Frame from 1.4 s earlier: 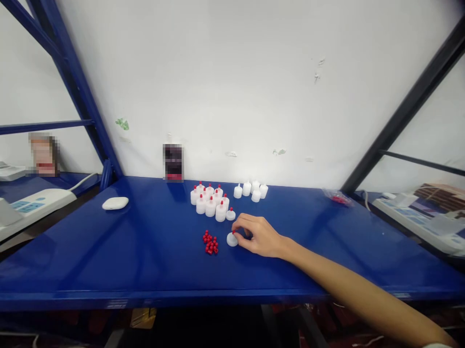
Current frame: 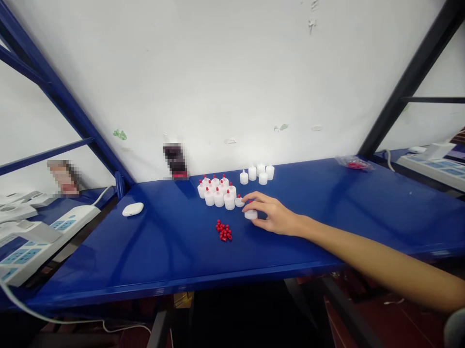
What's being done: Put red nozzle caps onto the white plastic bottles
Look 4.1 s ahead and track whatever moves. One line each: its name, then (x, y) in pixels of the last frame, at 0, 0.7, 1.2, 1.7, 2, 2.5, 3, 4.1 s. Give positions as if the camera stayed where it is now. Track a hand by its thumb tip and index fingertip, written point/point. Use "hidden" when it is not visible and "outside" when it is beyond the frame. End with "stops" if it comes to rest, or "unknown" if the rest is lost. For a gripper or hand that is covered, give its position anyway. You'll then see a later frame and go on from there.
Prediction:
white nozzle lid with red cap: (251, 214) (257, 201) (267, 187) (262, 180) (253, 183) (245, 189) (239, 198) (239, 198)
right hand: (255, 218)/(244, 215) (260, 203)/(252, 203) (266, 187)/(259, 183) (261, 179)/(256, 186) (253, 181)/(253, 188) (250, 193)/(245, 188) (246, 207)/(235, 198) (264, 184)/(261, 174)

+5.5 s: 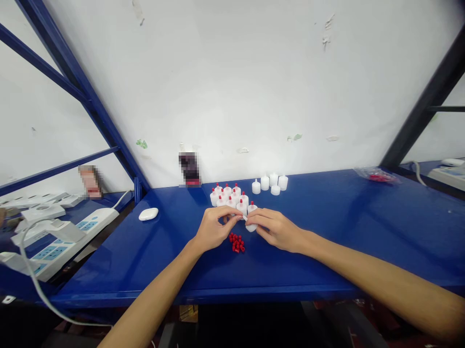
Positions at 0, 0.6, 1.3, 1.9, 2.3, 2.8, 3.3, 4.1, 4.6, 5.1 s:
white nozzle lid: (251, 225) (251, 231) (259, 212) (266, 198) (255, 195) (253, 206) stops
white nozzle lid: (275, 189) (275, 189) (275, 189) (275, 189) (275, 189) (275, 189) (274, 187) (273, 186) (256, 230) (249, 228)
red nozzle cap: (240, 217) (244, 220) (255, 202) (265, 190) (255, 188) (253, 193) (251, 198) stops
left hand: (241, 217)/(243, 216) (244, 220)/(242, 201) (231, 212)/(231, 218) (235, 220)/(232, 224) (235, 219)/(231, 226) (229, 232)/(231, 232) (233, 229)/(231, 233) (234, 218)/(233, 222) (239, 214)/(239, 219) (242, 216)/(242, 220)
right hand: (257, 225)/(245, 228) (255, 231)/(239, 216) (262, 214)/(251, 201) (267, 198)/(260, 188) (258, 206)/(249, 191) (260, 212)/(250, 203) (265, 205)/(263, 201) (276, 193)/(269, 183) (262, 236)/(249, 233) (253, 228)/(240, 219)

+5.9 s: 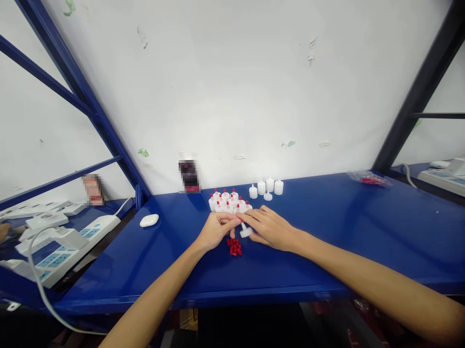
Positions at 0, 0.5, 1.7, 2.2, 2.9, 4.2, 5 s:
white nozzle lid: (246, 232) (259, 219) (261, 212) (259, 216) (242, 219) stops
white nozzle lid: (268, 197) (268, 197) (268, 197) (268, 197) (268, 197) (258, 217) (248, 241)
red nozzle cap: (242, 222) (259, 208) (260, 205) (259, 208) (242, 213) stops
left hand: (241, 220)/(241, 224) (231, 227)/(232, 227) (234, 223)/(236, 220) (235, 224)/(231, 236) (235, 224)/(241, 220) (239, 235)/(236, 239) (240, 224)/(238, 230)
right hand: (249, 232)/(237, 216) (256, 220)/(258, 216) (262, 215)/(256, 206) (260, 220)/(254, 213) (252, 214)/(249, 210) (261, 219)/(252, 219) (253, 241)/(247, 242)

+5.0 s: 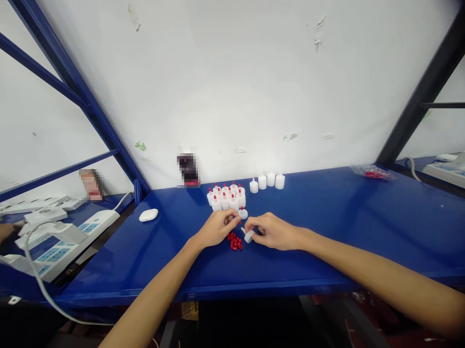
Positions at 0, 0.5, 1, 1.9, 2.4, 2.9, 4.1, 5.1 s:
white nozzle lid: (248, 236) (249, 230) (248, 229) (257, 208) (257, 207) (252, 204) (242, 210) (242, 210)
white nozzle lid: (254, 184) (254, 184) (254, 184) (254, 184) (254, 184) (254, 184) (253, 183) (244, 220)
red nozzle cap: (238, 218) (241, 220) (244, 218) (256, 201) (257, 200) (252, 199) (242, 205) (242, 205)
left hand: (240, 218)/(238, 224) (242, 219)/(240, 225) (243, 218)/(245, 226) (238, 217)/(227, 229) (235, 215)/(227, 229) (236, 217)/(227, 229) (230, 228)/(234, 233) (238, 228)/(237, 232)
right hand: (253, 235)/(248, 236) (253, 231)/(248, 231) (254, 229)/(236, 212) (256, 209)/(254, 209) (258, 209)/(257, 208) (254, 206)/(246, 202) (255, 191)/(249, 182) (252, 223)/(238, 219)

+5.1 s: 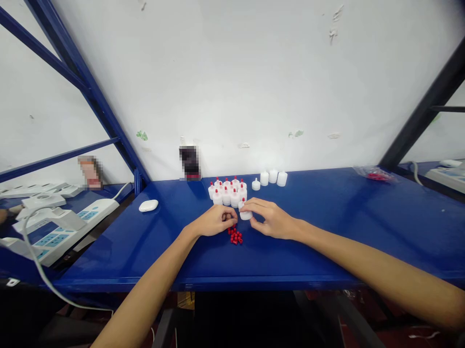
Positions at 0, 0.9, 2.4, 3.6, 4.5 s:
white nozzle lid: (246, 215) (245, 222) (244, 222) (257, 196) (243, 203)
red nozzle cap: (235, 221) (237, 209) (240, 212) (257, 188) (244, 197)
left hand: (239, 222)/(237, 226) (237, 208)/(241, 209) (241, 212)/(234, 201) (233, 211)/(232, 215) (233, 217)/(233, 219)
right hand: (253, 218)/(239, 213) (248, 220)/(243, 221) (247, 222)/(237, 211) (257, 197)/(251, 186) (251, 205)/(242, 196)

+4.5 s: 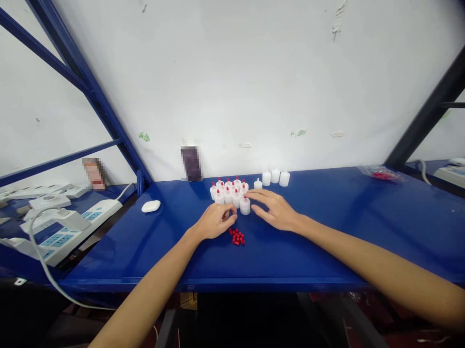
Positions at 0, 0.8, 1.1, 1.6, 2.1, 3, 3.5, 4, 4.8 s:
white nozzle lid: (258, 185) (257, 184) (259, 185) (259, 184) (249, 223) (246, 222) (247, 221) (252, 215) (265, 202)
red nozzle cap: hidden hidden hidden (238, 227) (239, 213) (240, 211) (242, 211) (248, 204) (264, 192)
left hand: (236, 217)/(235, 220) (241, 229)/(238, 230) (242, 222)/(237, 229) (242, 227)/(237, 229) (243, 213)/(239, 219) (243, 210)/(240, 215) (242, 212)/(243, 212) (241, 209)/(238, 216) (241, 216)/(238, 223)
right hand: (253, 205)/(244, 196) (258, 197)/(253, 185) (261, 198)/(255, 188) (262, 197)/(255, 181) (253, 223)/(244, 224) (250, 222)/(243, 224) (251, 221)/(235, 205) (256, 216)/(245, 207) (263, 201)/(261, 200)

